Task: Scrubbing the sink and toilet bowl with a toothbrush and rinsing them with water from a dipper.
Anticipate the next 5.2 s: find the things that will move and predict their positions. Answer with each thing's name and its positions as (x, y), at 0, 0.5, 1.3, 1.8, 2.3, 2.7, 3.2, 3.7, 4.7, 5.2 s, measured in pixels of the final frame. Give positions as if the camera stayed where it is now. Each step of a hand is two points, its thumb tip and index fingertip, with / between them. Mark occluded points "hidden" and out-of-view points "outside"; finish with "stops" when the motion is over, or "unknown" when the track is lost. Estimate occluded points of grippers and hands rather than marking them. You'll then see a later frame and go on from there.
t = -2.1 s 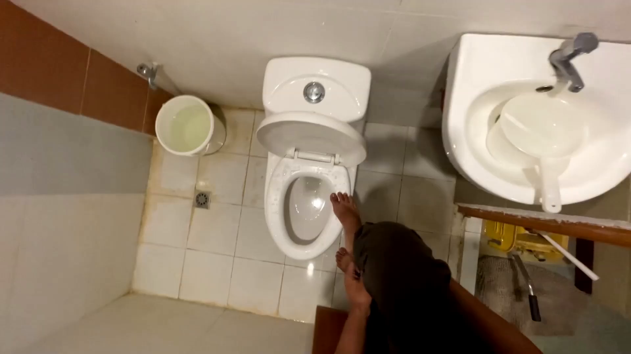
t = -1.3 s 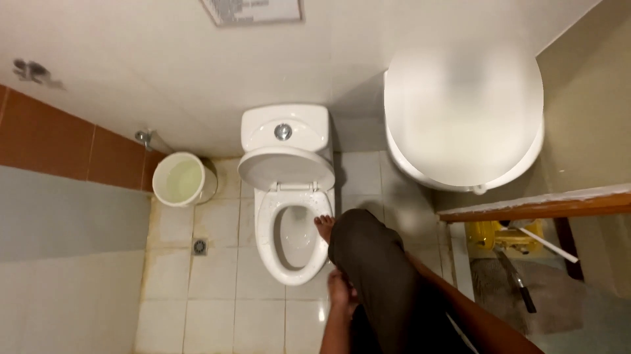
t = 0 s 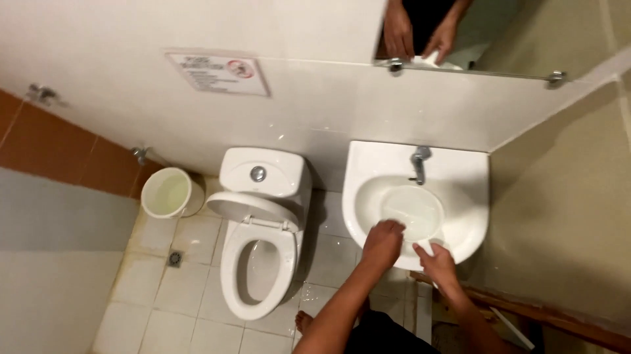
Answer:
white toothbrush: (396, 211) (408, 205) (395, 183) (418, 185) (415, 186) (417, 187) (417, 184) (418, 183) (443, 169) (441, 167)
left hand: (402, 235)/(403, 228) (398, 222)/(393, 213) (370, 202)/(369, 198) (358, 207)/(357, 208) (356, 211)/(355, 212) (354, 214)/(355, 216) (359, 220)/(357, 222) (356, 226)/(354, 228) (358, 225)/(357, 227) (353, 227)/(352, 229)
right hand: (413, 243)/(420, 255) (420, 237)/(422, 246) (394, 190)/(391, 187) (415, 184)/(410, 184) (414, 188)/(410, 193) (418, 185)/(414, 191) (414, 186)/(409, 193) (416, 182)/(412, 193) (452, 176)/(448, 178) (456, 174)/(447, 178)

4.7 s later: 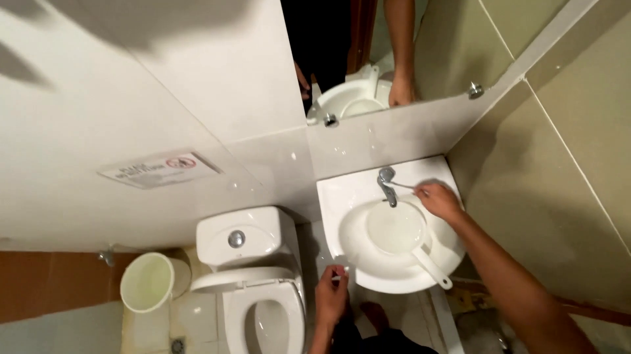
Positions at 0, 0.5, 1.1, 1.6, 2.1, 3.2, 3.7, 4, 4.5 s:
white toothbrush: (405, 186) (403, 185) (404, 190) (397, 189) (402, 205) (407, 194) (389, 188) (418, 179) (403, 191)
left hand: (345, 273)/(345, 275) (341, 276)/(341, 278) (363, 288)/(340, 257) (358, 283)/(340, 259) (357, 285)/(340, 259) (353, 280)/(339, 256) (356, 281)/(341, 256) (351, 270)/(341, 254) (352, 253)/(330, 225)
right hand: (415, 190)/(413, 192) (419, 188)/(412, 193) (413, 194)/(413, 198) (406, 195)/(401, 197) (407, 213)/(403, 210) (417, 197)/(419, 198) (400, 193)/(397, 195) (427, 185)/(428, 189) (414, 199)/(407, 194)

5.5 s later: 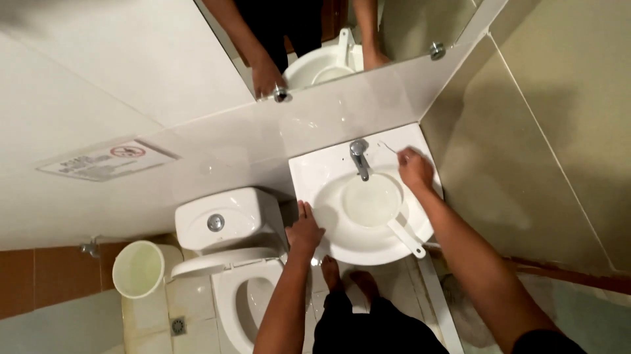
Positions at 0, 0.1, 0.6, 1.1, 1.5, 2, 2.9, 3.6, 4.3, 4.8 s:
white toothbrush: (391, 149) (378, 155) (380, 164) (380, 146) (375, 146) (372, 150) (377, 168) (376, 165) (373, 164) (390, 166)
right hand: (400, 154)/(398, 154) (386, 159)/(384, 160) (390, 169)/(390, 171) (390, 153)/(386, 154) (384, 154)/(381, 153) (380, 157)/(375, 154) (382, 176)/(380, 178) (379, 170)/(384, 170) (380, 170)/(377, 170) (401, 176)/(398, 176)

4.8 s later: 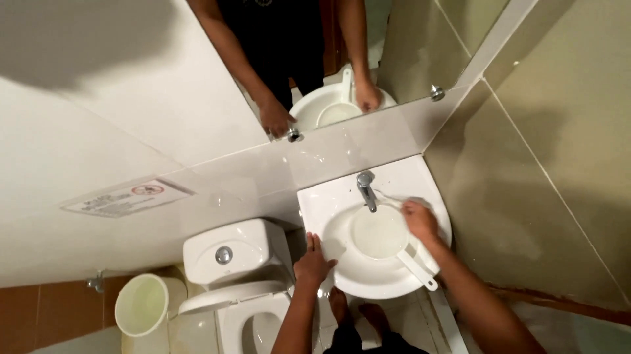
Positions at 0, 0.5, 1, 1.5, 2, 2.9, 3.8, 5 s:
white toothbrush: (391, 199) (391, 196) (399, 196) (416, 183) (404, 183) (421, 179) (430, 197) (425, 179)
left hand: (337, 262)/(315, 237) (336, 262)/(315, 235) (335, 262)/(314, 236) (333, 264)/(314, 237) (334, 263)/(315, 235) (332, 263)/(315, 235) (333, 265)/(314, 236) (326, 273)/(316, 237)
right hand: (403, 208)/(400, 208) (402, 209)/(396, 209) (408, 201)/(404, 197) (424, 190)/(420, 190) (410, 188)/(406, 187) (427, 192)/(422, 192) (427, 210)/(425, 206) (431, 192)/(430, 184)

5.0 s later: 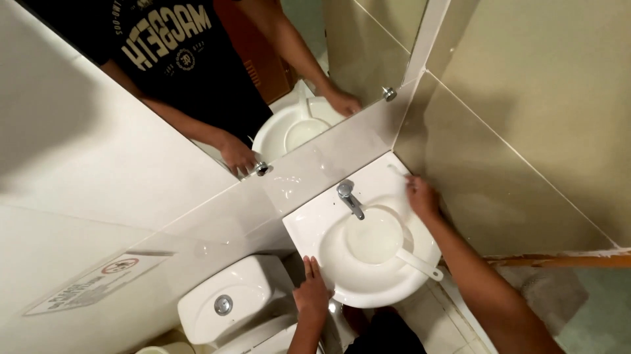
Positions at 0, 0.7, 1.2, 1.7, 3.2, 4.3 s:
white toothbrush: (400, 173) (394, 171) (391, 183) (375, 204) (365, 200) (369, 199)
right hand: (409, 184)/(406, 177) (401, 180)/(400, 176) (395, 184)/(399, 194) (384, 205)/(384, 205) (374, 209)/(369, 209) (379, 207)/(381, 210)

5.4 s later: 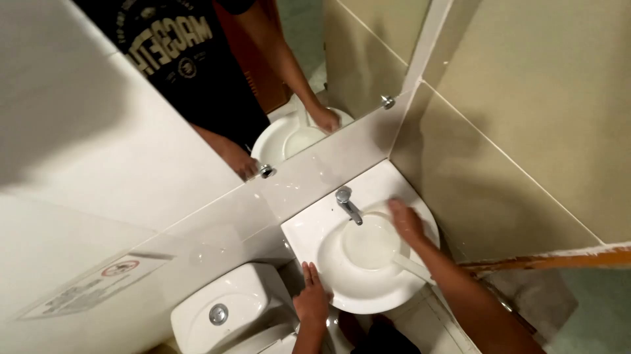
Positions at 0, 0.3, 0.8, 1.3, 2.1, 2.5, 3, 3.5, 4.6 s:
white toothbrush: (383, 202) (415, 205) (414, 200) (403, 188) (372, 190) (372, 186) (369, 199) (356, 234) (334, 271)
left hand: (330, 294)/(309, 264) (327, 294)/(307, 264) (327, 296)/(308, 266) (330, 294)/(309, 265) (330, 294)/(310, 265) (328, 293)/(310, 264) (328, 293)/(310, 264) (321, 297)/(312, 264) (326, 297)/(316, 294)
right hand: (391, 204)/(390, 203) (422, 214)/(418, 212) (421, 211)/(418, 207) (408, 196)/(406, 194) (380, 197)/(373, 194) (384, 192)/(377, 191) (378, 200)/(373, 202) (365, 243)/(362, 240) (349, 280)/(343, 277)

